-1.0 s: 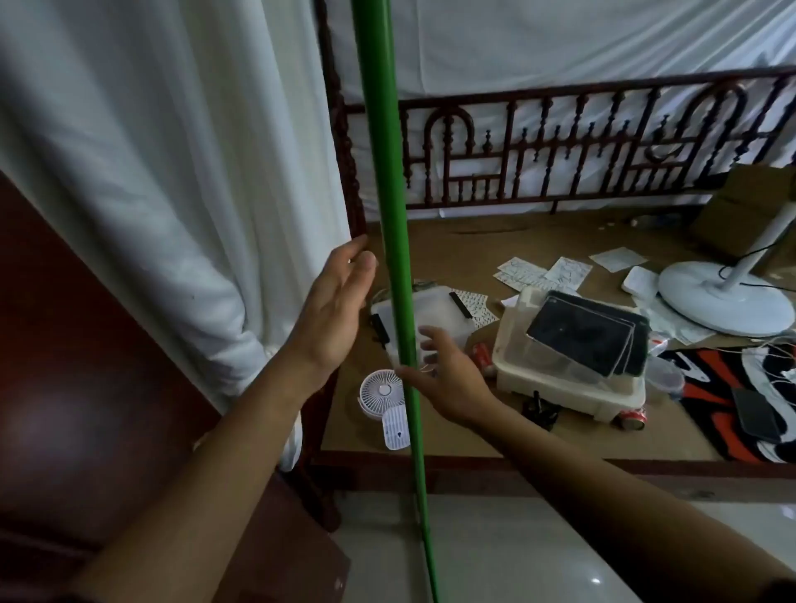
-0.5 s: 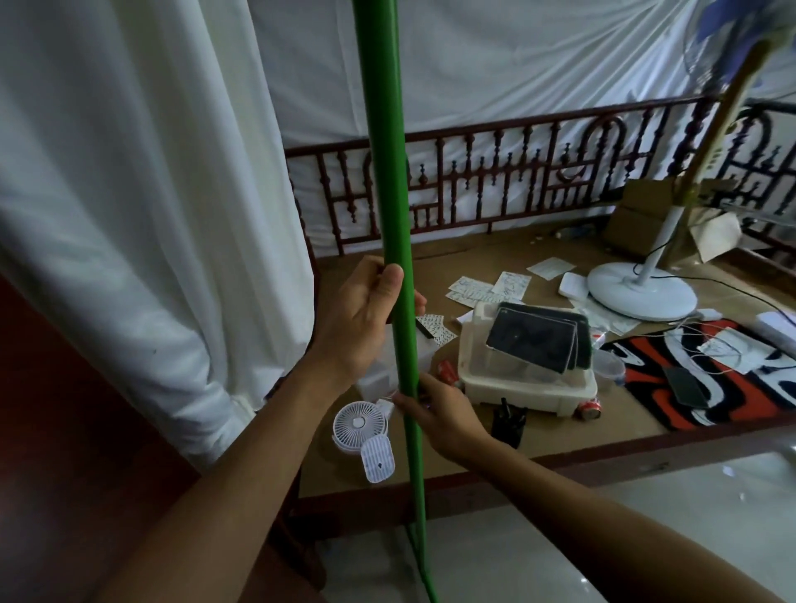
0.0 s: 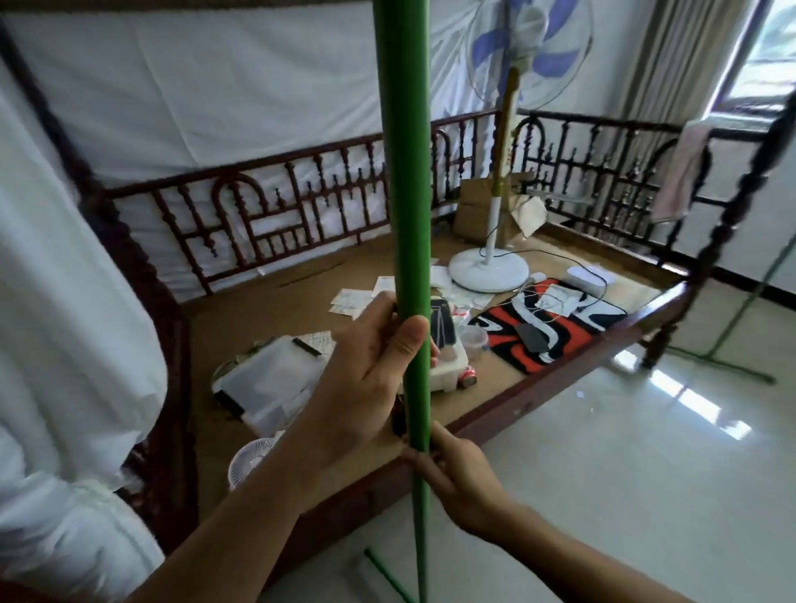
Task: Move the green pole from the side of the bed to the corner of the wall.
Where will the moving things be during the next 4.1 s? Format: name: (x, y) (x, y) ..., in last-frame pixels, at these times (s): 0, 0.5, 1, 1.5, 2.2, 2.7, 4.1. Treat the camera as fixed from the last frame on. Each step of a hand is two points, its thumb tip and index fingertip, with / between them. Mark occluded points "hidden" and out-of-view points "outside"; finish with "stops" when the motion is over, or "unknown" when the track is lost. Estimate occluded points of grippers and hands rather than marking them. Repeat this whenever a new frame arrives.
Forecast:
green pipe clothes rack: (414, 286) (708, 302) outside outside outside outside outside
left hand: (423, 318)/(432, 320) (728, 392)/(699, 384) outside outside outside outside outside
right hand: (402, 447)/(407, 444) (584, 488)/(572, 493) (665, 419)/(664, 429) (763, 340)/(756, 359) outside outside outside

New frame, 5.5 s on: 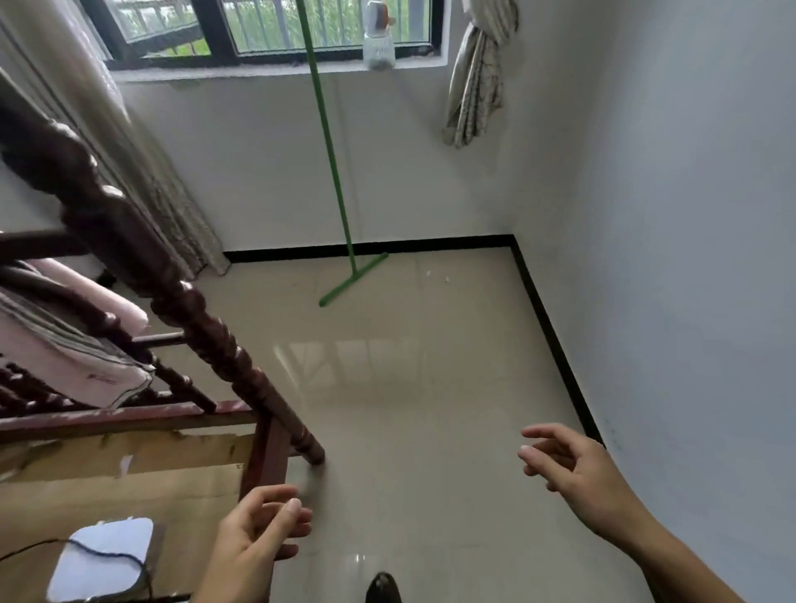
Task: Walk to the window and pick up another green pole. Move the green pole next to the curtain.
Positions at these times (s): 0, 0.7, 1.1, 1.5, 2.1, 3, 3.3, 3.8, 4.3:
green pipe clothes rack: (330, 149) (330, 149) (330, 149) (330, 149) (330, 149) outside outside outside outside
left hand: (295, 505)/(302, 498) (303, 222)/(303, 224) (278, 164)/(280, 161) (244, 125)/(246, 123) outside outside outside outside outside
right hand: (521, 454)/(519, 440) (413, 237)/(413, 231) (368, 151)/(367, 145) (322, 127)/(322, 121) (302, 76)/(313, 67) (350, 66)/(349, 62) (387, 61)/(393, 68) (449, 62)/(455, 70) (496, 58)/(501, 62)

